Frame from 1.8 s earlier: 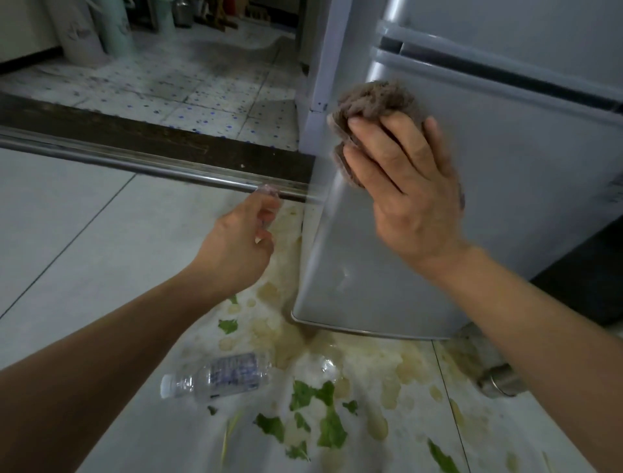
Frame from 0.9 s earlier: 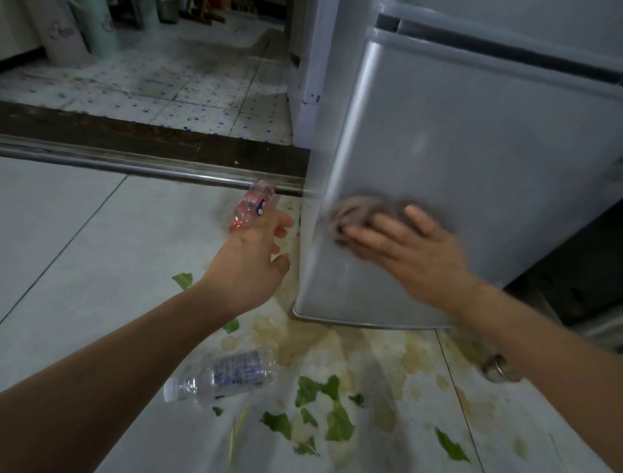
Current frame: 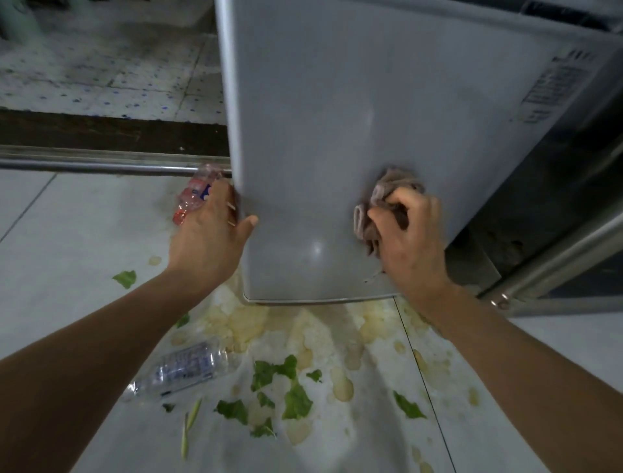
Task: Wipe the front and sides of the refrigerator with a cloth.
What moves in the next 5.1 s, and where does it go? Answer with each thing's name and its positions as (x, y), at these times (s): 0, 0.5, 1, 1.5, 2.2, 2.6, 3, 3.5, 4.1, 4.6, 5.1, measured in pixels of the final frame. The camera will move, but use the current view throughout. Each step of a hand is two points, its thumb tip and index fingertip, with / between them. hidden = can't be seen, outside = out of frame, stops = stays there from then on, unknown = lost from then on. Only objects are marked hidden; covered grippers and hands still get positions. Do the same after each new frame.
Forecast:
brown cleaning cloth: (387, 207) (439, 208) (468, 213) (427, 262) (373, 272) (352, 246) (314, 284) (276, 285) (257, 294) (299, 293) (333, 298)
left hand: (255, 214)/(239, 191) (251, 216)/(231, 190) (251, 217)/(231, 190) (249, 218)/(234, 199) (253, 241)/(239, 227) (253, 241)/(239, 234) (254, 243)/(239, 234) (218, 281)/(228, 248) (191, 297)/(199, 267) (201, 294)/(211, 265) (247, 273)/(240, 251)
right hand: (359, 224)/(369, 209) (437, 198)/(447, 188) (462, 209)/(497, 187) (437, 254)/(456, 234) (376, 263)/(389, 244) (355, 252)/(373, 240) (324, 285)/(317, 276) (271, 300)/(259, 285) (260, 311)/(245, 302) (302, 307)/(277, 295) (362, 322)/(336, 307)

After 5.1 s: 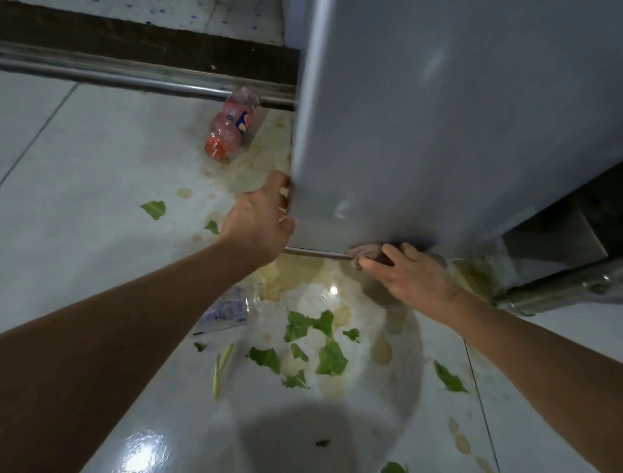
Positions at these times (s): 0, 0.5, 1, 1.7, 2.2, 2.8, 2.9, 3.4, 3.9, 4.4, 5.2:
brown cleaning cloth: (382, 256) (339, 254) (478, 268) (438, 265) (461, 257) (402, 262) (383, 262) (311, 255) (256, 255) (256, 270) hidden
left hand: (296, 216)/(289, 189) (304, 207)/(288, 196) (299, 210)/(288, 195) (298, 211)/(287, 197) (300, 212)/(286, 200) (301, 211)/(289, 202) (300, 212)/(290, 204) (275, 218)/(292, 202) (224, 215)/(246, 190) (94, 242)/(123, 185) unknown
right hand: (412, 286)/(383, 266) (352, 280)/(327, 265) (477, 289)/(465, 264) (446, 265)/(472, 258) (479, 250)/(500, 244) (421, 257)/(439, 252) (404, 259)/(420, 252) (333, 253)/(341, 247) (259, 251)/(268, 236) (271, 260)/(262, 241) unknown

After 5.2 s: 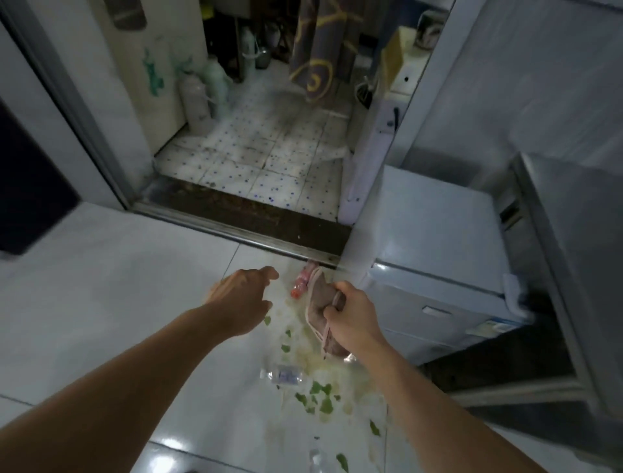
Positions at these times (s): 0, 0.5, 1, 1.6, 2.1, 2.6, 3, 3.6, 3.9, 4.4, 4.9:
brown cleaning cloth: (324, 312) (351, 247) (389, 225) (402, 223) (351, 246) (371, 256) (375, 264) (362, 263) (365, 256) (371, 232) (382, 212)
left hand: (273, 297)/(279, 269) (241, 202)/(259, 187) (311, 166)/(332, 161) (363, 181)/(384, 184) (357, 203)/(391, 204) (369, 213)/(386, 212) (380, 210)/(389, 210) (377, 199)/(395, 185) (379, 199)/(395, 185) (381, 200)/(394, 184) (381, 185)/(394, 166)
right hand: (331, 304)/(323, 287) (361, 240)/(362, 234) (400, 221)/(404, 224) (404, 226)/(418, 226) (338, 251)/(359, 251) (369, 255)/(377, 260) (372, 264)/(379, 261) (363, 259)/(376, 258) (364, 251)/(378, 246) (366, 228)/(382, 223) (375, 211)/(384, 201)

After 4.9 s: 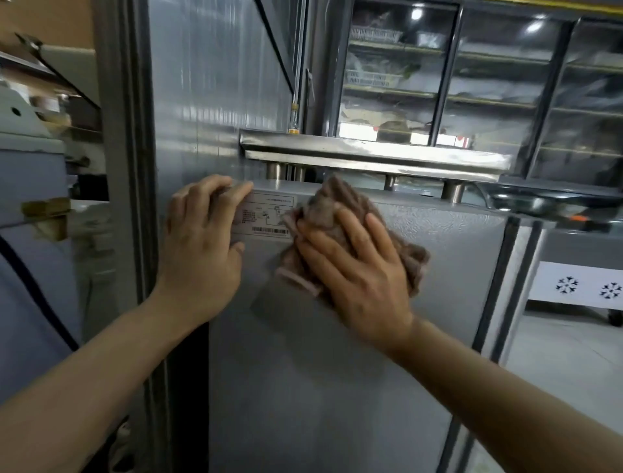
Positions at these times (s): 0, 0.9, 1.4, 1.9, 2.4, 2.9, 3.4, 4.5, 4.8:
brown cleaning cloth: (346, 242) (270, 277) (241, 346) (313, 262) (373, 307) (395, 396) (450, 359) (383, 465) (363, 371)
left hand: (234, 249)/(238, 188) (195, 317)/(187, 244) (144, 358)/(134, 295) (229, 357)/(199, 303) (250, 353)/(207, 312) (251, 366)/(209, 332) (248, 369)/(202, 334) (241, 413)/(211, 387) (233, 428)/(213, 421)
right hand: (318, 267)/(306, 240) (265, 304)/(247, 277) (235, 385)/(218, 368) (295, 285)/(283, 240) (361, 329)/(344, 290) (405, 432)/(377, 384) (427, 377)/(448, 330) outside/(365, 467) (340, 390)/(340, 353)

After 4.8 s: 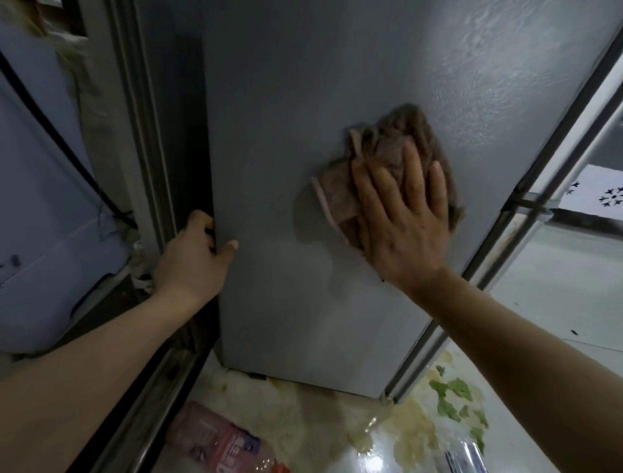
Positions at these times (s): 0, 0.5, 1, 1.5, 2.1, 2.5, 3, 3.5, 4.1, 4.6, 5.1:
brown cleaning cloth: (387, 180) (316, 228) (281, 285) (249, 250) (298, 225) (307, 334) (356, 337) (415, 292) (423, 289) (372, 386) (361, 337)
left hand: (239, 236)/(218, 228) (215, 259)/(219, 237) (205, 292)/(216, 252) (171, 297)/(182, 267) (221, 302)/(216, 270) (230, 305)/(221, 273) (230, 309)/(220, 273) (239, 324)/(217, 277) (244, 342)/(217, 291) (240, 348)/(216, 298) (233, 354)/(219, 304)
right hand: (357, 202)/(363, 157) (314, 253)/(285, 223) (294, 309)/(254, 288) (247, 276)/(225, 257) (290, 250)/(267, 218) (330, 352)/(281, 344) (378, 342)/(343, 334) (405, 312)/(397, 283) (424, 305)/(402, 281) (396, 401)/(354, 405) (364, 360)/(341, 341)

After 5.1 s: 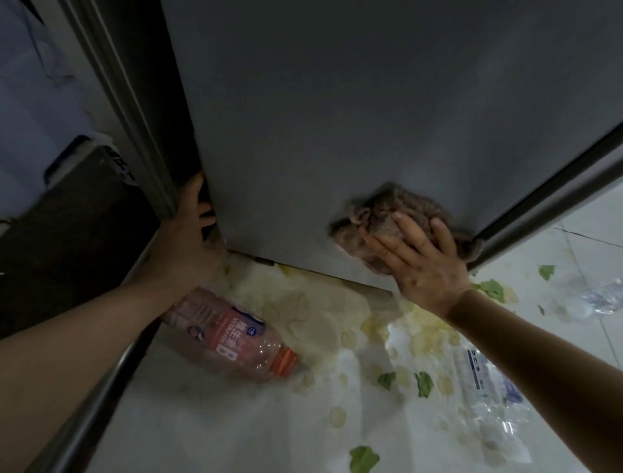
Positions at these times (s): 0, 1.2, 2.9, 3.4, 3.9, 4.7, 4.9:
brown cleaning cloth: (397, 224) (301, 249) hidden (420, 288) (487, 308) (425, 293) (438, 283)
left hand: (230, 234)/(205, 168) (198, 253)/(197, 189) (225, 267)/(240, 235) (299, 275)/(346, 252) (353, 273)/(379, 259) (364, 252)/(405, 242) (370, 249)/(413, 240)
right hand: (396, 253)/(369, 228) (324, 268)/(280, 263) unknown

